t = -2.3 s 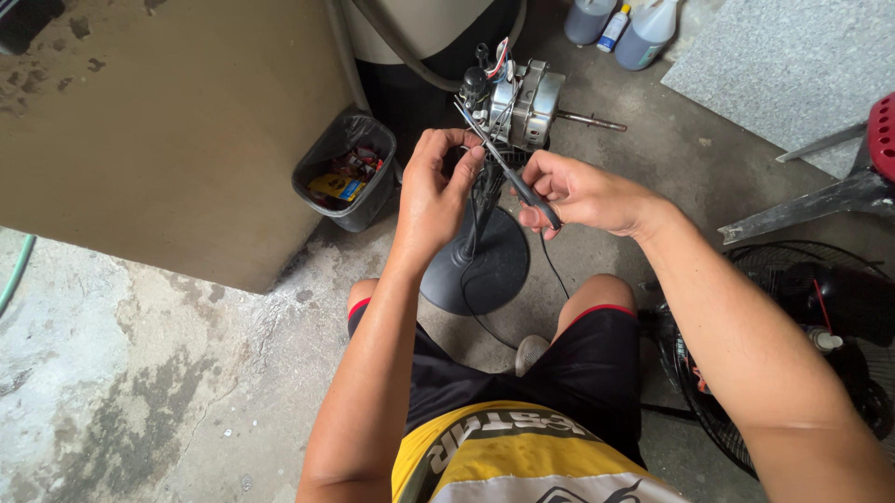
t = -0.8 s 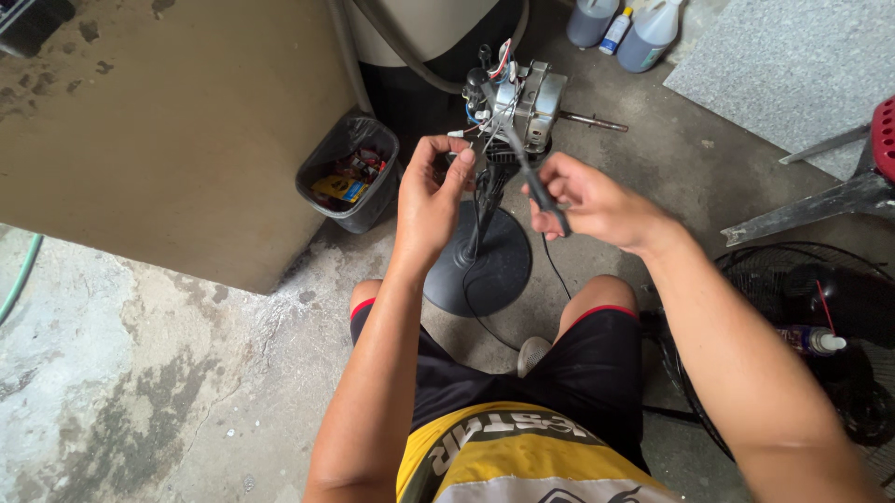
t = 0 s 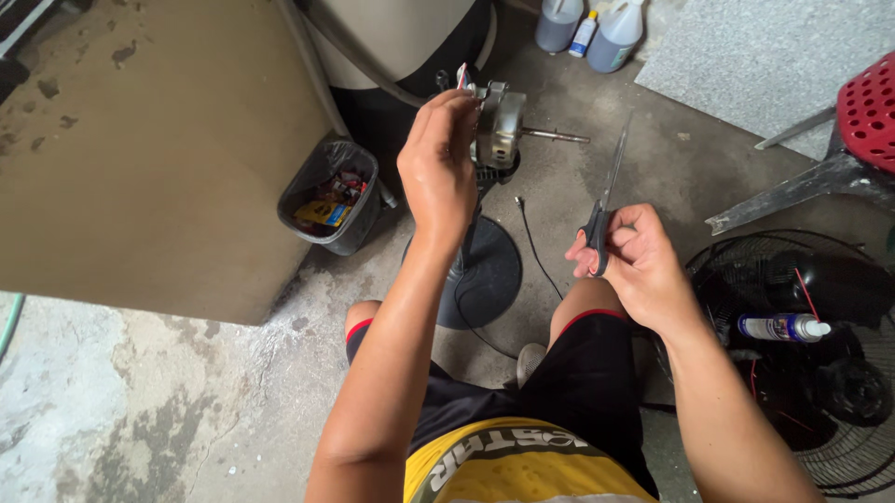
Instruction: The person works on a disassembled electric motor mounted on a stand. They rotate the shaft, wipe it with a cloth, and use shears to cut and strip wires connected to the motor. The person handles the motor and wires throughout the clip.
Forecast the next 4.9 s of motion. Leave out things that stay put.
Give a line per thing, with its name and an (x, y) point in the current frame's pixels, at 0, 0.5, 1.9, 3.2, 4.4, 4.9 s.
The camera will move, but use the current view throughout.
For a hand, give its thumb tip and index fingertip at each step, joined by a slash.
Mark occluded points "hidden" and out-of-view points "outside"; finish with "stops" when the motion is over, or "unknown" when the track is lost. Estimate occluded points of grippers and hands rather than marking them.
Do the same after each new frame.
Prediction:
black-handled scissors: (603, 207) (609, 212) (537, 140) (541, 150) (543, 148) (536, 137)
thin motor lead wire: (454, 144) (461, 141) (523, 115) stops
left hand: (473, 113)/(464, 97) (462, 145)/(465, 150) (524, 116)/(518, 123) stops
right hand: (586, 251)/(607, 228) (590, 259)/(611, 241) (527, 200)/(571, 153) (534, 205)/(548, 174) (543, 205)/(558, 166) (543, 200)/(571, 144)

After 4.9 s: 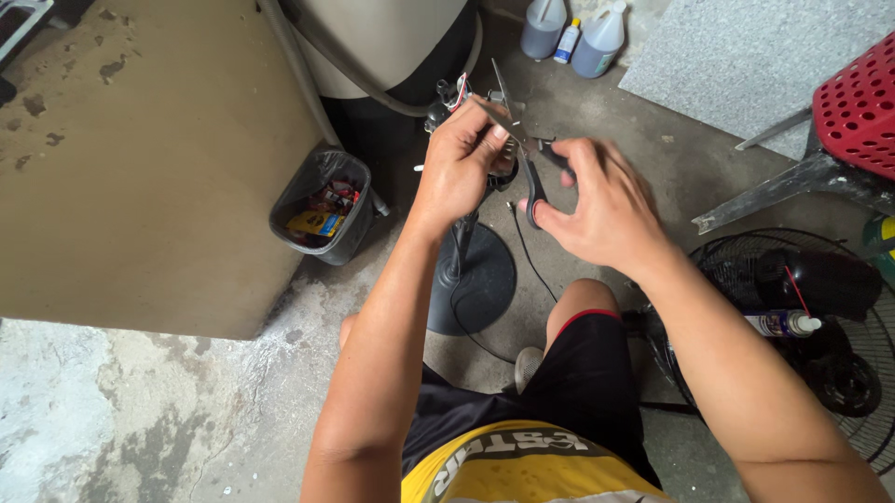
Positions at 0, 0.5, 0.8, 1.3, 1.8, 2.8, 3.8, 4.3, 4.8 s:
right hand: (534, 208)/(559, 150) (552, 198)/(532, 183) (531, 205)/(561, 142) (554, 201)/(570, 136) (562, 179)/(560, 120) (519, 207)/(550, 140) (527, 208)/(564, 144) (515, 207)/(558, 145) (521, 206)/(534, 188)

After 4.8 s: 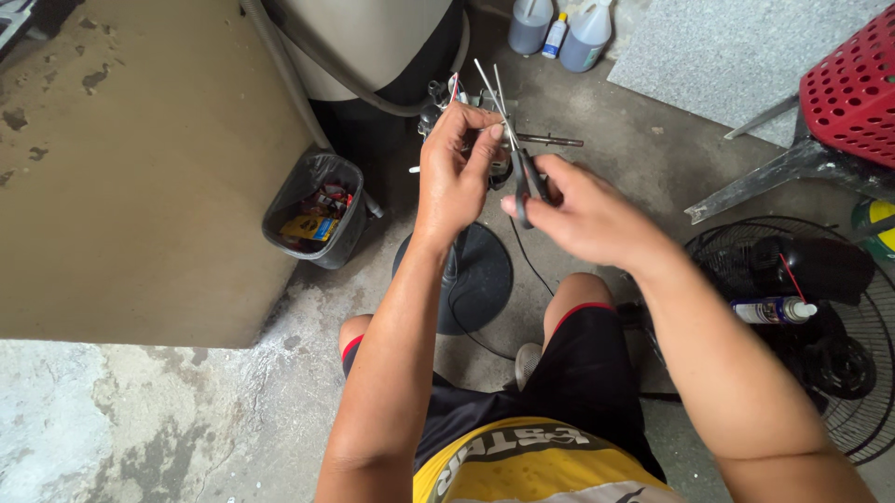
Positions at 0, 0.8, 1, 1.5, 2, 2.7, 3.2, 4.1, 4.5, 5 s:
black-handled scissors: (515, 148) (519, 150) (518, 151) (620, 157) (802, 351) hidden hidden hidden hidden hidden
thin motor lead wire: (501, 123) (505, 126) (505, 125) (499, 127) (461, 114) (489, 121) (487, 116) (488, 124) (501, 133) (504, 131)
left hand: (498, 127)/(498, 127) (501, 130)/(495, 133) (501, 130)/(497, 134) (494, 130)/(498, 131) (484, 107)/(468, 114) (485, 120)/(483, 122) (487, 119)/(485, 122) (483, 127)/(482, 127) (497, 135)/(488, 134) (503, 134)/(493, 132)
right hand: (511, 207)/(524, 187) (515, 215)/(538, 158) (522, 216)/(543, 170) (612, 198)/(643, 152) (790, 393)/(806, 394) (659, 246)/(658, 236) (496, 117)/(501, 107) (525, 139)/(527, 128) (519, 141)/(519, 117) (513, 134)/(522, 128)

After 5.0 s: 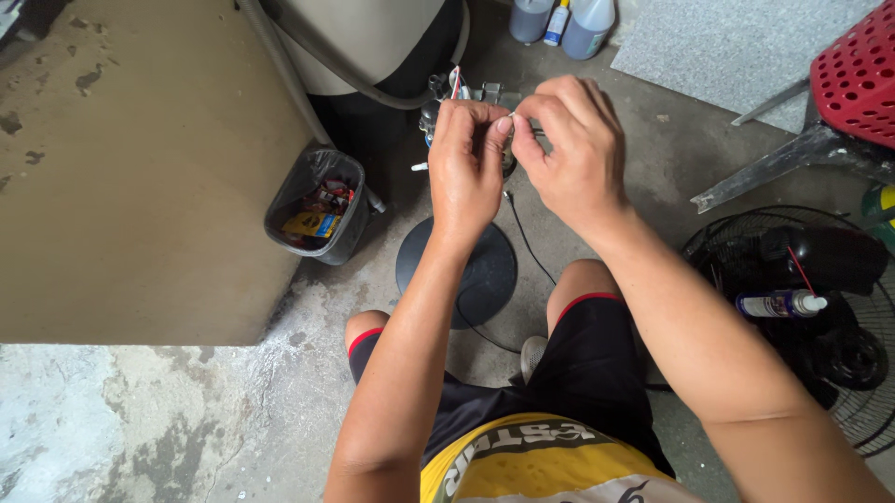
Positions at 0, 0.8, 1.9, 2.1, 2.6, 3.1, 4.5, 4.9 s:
black-handled scissors: hidden hidden (755, 313) (755, 313) (755, 313) (719, 317) (546, 274) (504, 273)
black capacitor with red wires: hidden hidden (760, 386) (768, 397) (689, 317) (627, 274) (487, 278) (450, 290)
thin motor lead wire: (510, 116) (445, 163) stops
left hand: (509, 120)/(499, 118) (500, 130)/(491, 104) (638, 289)/(626, 307) (658, 304)/(644, 316) (682, 279)/(689, 274) (613, 227)/(630, 213) (520, 262)/(519, 259) (485, 268)/(479, 269)
right hand: (519, 119)/(528, 112) (540, 114)/(536, 111) (769, 405)/(769, 378) (762, 409)/(776, 390) (699, 337)/(715, 309) (724, 348)/(731, 346) (540, 343)/(572, 271) (500, 344)/(524, 269)

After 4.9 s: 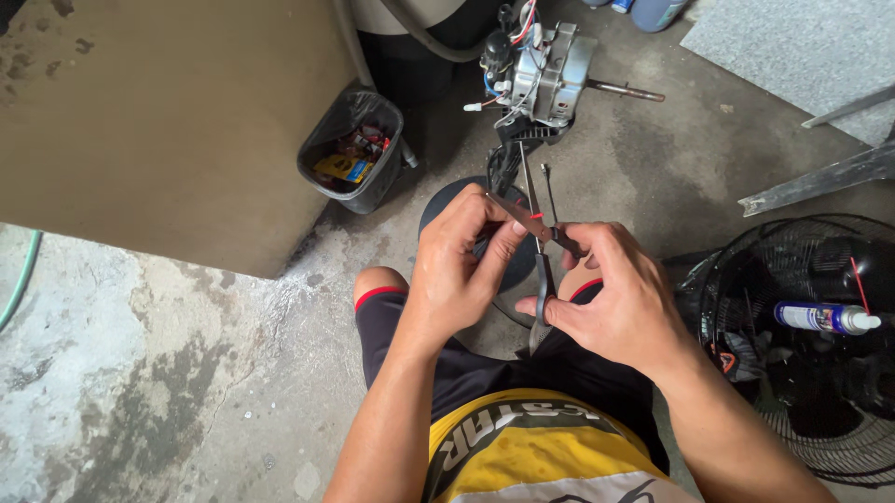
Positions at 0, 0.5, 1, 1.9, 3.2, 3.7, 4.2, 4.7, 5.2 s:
black-handled scissors: (541, 235) (533, 233) (536, 231) (539, 248) (538, 251) (539, 256) (543, 265) (544, 240) (543, 249)
black capacitor with red wires: (484, 245) (477, 247) (476, 247) (482, 253) (502, 288) (502, 290) (503, 286) (482, 245) (493, 266)
left hand: (524, 226)/(518, 226) (512, 222)/(506, 223) (513, 230)/(510, 221) (518, 229)/(511, 228) (512, 245)/(514, 257) (513, 252)/(516, 260) (507, 247)/(507, 265) (517, 230)/(513, 233) (525, 233)/(521, 236)
right hand: (523, 308)/(562, 233) (516, 308)/(551, 237) (526, 294)/(562, 215) (549, 330)/(543, 269) (539, 332)/(555, 236) (538, 330)/(553, 247) (574, 353)/(541, 288) (540, 318)/(568, 230) (535, 322)/(556, 243)

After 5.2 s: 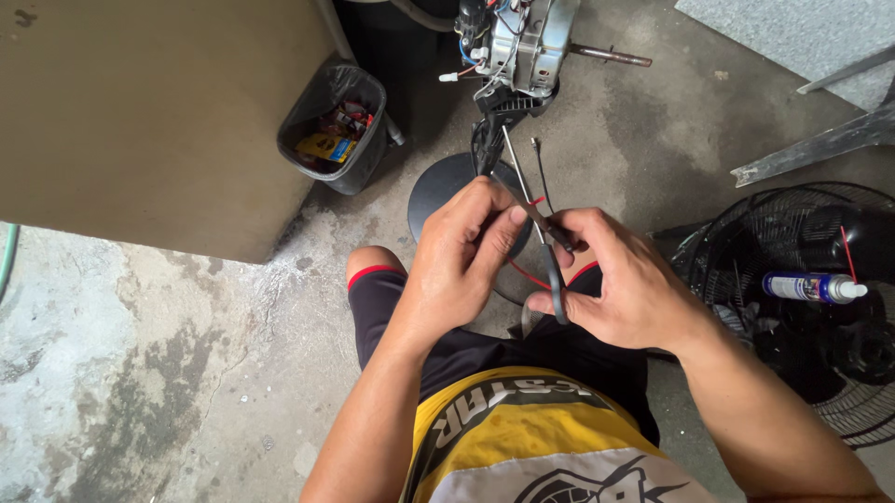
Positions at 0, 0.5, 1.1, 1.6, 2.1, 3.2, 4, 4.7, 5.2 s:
black-handled scissors: (543, 231) (549, 244) (547, 235) (550, 256) (562, 253) (548, 259) (551, 267) (542, 240) (561, 258)
black capacitor with red wires: (489, 249) (501, 265) (494, 251) (497, 259) (510, 284) (505, 281) (498, 290) (498, 260) (512, 286)
left hand: (524, 215)/(519, 217) (519, 229)/(522, 234) (526, 226)/(530, 228) (527, 232)/(525, 235) (520, 241)/(525, 250) (517, 236)/(516, 248) (515, 252)/(504, 265) (522, 238)/(515, 241) (522, 254)/(509, 256)
right hand: (533, 306)/(556, 224) (612, 312)/(541, 282) (534, 316)/(561, 223) (549, 332)/(555, 254) (631, 332)/(546, 296) (555, 347)/(556, 264) (616, 336)/(545, 312) (530, 320)/(560, 248) (630, 327)/(543, 298)

